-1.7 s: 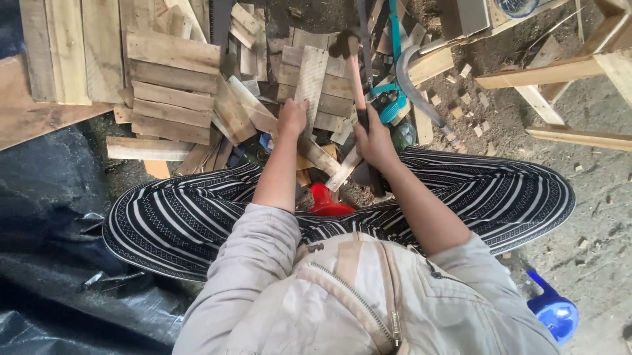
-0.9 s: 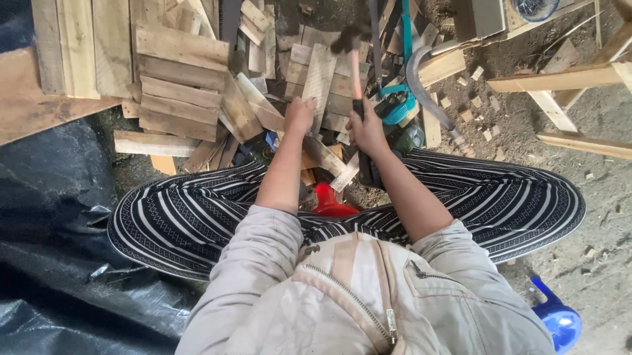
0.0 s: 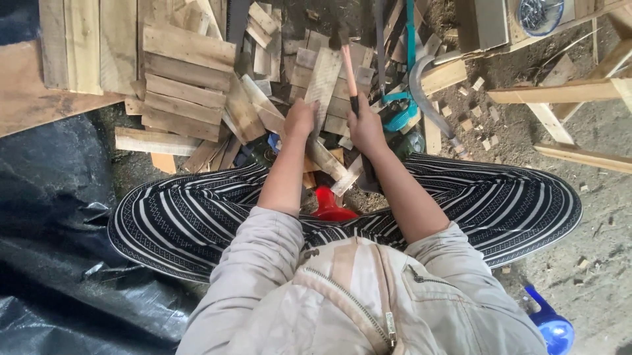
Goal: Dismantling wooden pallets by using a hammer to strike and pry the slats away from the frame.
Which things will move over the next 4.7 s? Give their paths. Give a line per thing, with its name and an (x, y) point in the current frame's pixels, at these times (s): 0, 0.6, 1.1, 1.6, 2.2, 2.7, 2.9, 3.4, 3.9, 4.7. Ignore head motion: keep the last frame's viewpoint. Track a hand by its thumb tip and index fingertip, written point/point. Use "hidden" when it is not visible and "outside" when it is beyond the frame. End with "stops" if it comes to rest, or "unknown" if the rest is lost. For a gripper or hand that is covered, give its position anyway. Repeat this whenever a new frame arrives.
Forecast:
claw hammer with black grip: (354, 103) (391, 71) (434, 109) (530, 128) (537, 152) (527, 135) (516, 128) (488, 105) (466, 92) (459, 77)
short pale wooden slat: (322, 89) (324, 68) (318, 61) (349, 99) (344, 108) (337, 119) (338, 118) (342, 114) (346, 117) (342, 124)
left hand: (315, 101)/(305, 105) (334, 84)/(311, 80) (310, 90)/(339, 82) (328, 117)/(350, 124) (320, 123)/(340, 127) (317, 128)/(329, 136) (316, 128)/(329, 135) (320, 119)/(336, 131) (329, 118)/(344, 132) (335, 123)/(349, 131)
right hand: (352, 111)/(360, 92) (400, 110)/(377, 87) (437, 94)/(436, 91) outside/(623, 51) outside/(605, 70) (569, 57)/(521, 49) (550, 49)/(514, 40) (428, 105)/(425, 90) (416, 73)/(418, 61) outside/(516, 14)

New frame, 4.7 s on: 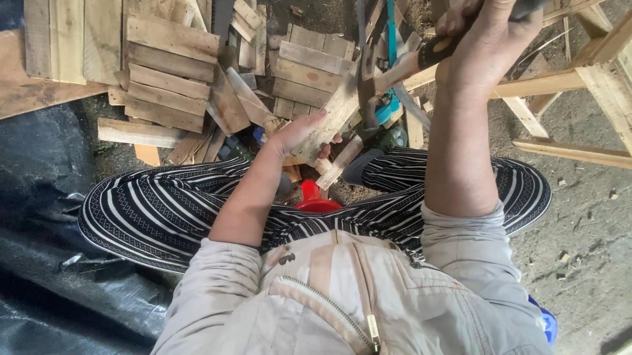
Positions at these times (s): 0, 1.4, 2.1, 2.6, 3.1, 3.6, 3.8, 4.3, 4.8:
claw hammer with black grip: (434, 51) (335, 158) stops
short pale wooden slat: (331, 116) (319, 67) (322, 85) (321, 89) (320, 90) (323, 91) (323, 91) (321, 93) (293, 84)
left hand: (324, 114)/(338, 124) (305, 108)/(299, 62) (321, 110)/(307, 69) (323, 115)/(312, 74) (324, 113)/(314, 74) (327, 122)/(319, 78) (325, 121)/(316, 76) (323, 117)/(313, 76) (290, 115)/(276, 82)
right hand: outside (388, 58)/(382, 49) (356, 79)/(356, 83) (346, 86)/(345, 87) (342, 86)/(344, 90) (346, 90)/(339, 85) (346, 90)/(342, 86) (350, 98)/(346, 94) (345, 117)/(360, 109)

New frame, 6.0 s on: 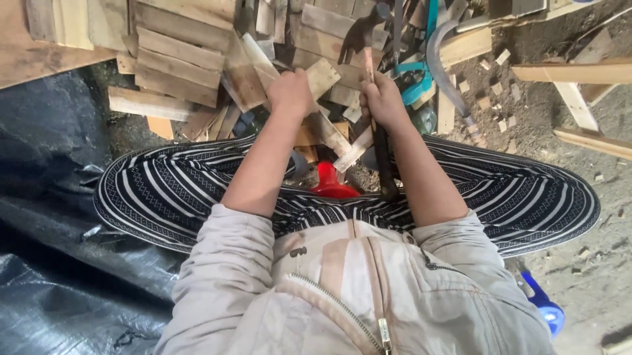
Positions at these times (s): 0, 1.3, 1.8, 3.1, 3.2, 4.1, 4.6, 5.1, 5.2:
claw hammer with black grip: (376, 106) (380, 96) (389, 80) (475, 87) (503, 89) (581, 107) (551, 133) (543, 101) (531, 98)
short pale wooden slat: (309, 86) (312, 84) (310, 81) (333, 60) (342, 65) (365, 92) (382, 97) (331, 41) (331, 41)
left hand: (308, 103)/(297, 83) (312, 105)/(298, 84) (300, 91)/(297, 88) (325, 58)/(349, 59) (331, 59)/(350, 66) (359, 100)/(363, 96) (378, 99)/(387, 104) (345, 72)/(347, 54) (348, 77)/(352, 39)
right hand: (365, 83)/(359, 84) (372, 86)/(379, 59) (379, 77)/(389, 48) (430, 76)/(434, 67) (455, 72)/(454, 71) (580, 93)/(536, 88) (499, 99)/(483, 96) (597, 94)/(535, 98) (593, 90)/(532, 94)

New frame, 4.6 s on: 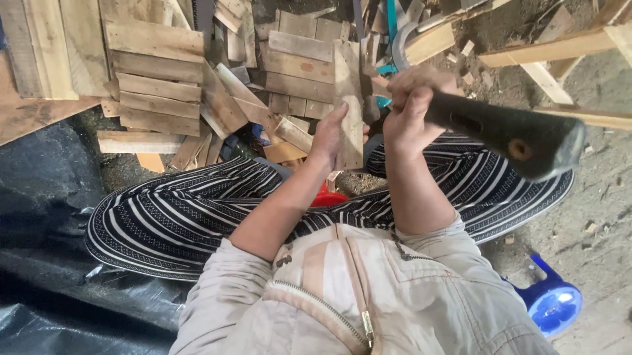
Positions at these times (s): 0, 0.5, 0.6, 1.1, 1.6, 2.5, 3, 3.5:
claw hammer with black grip: (439, 108) (450, 83) (443, 82) (438, 75) (361, 67) (350, 86) (317, 94) (321, 94)
short pale wooden slat: (348, 104) (289, 60) (287, 60) (284, 60) (278, 86) (295, 76) (279, 80) (280, 79)
left hand: (343, 106)/(355, 110) (307, 86)/(307, 69) (308, 89)/(306, 55) (303, 86)/(300, 66) (295, 94)/(295, 93) (306, 90)/(313, 88) (297, 94)/(311, 85) (295, 93)/(302, 78)
right hand: (427, 87)/(418, 87) (511, 69)/(462, 81) (508, 66)/(460, 79) (485, 60)/(442, 72) (353, 57)/(350, 61) (337, 69)/(336, 71) (367, 64)/(368, 50) (359, 70)/(347, 79)

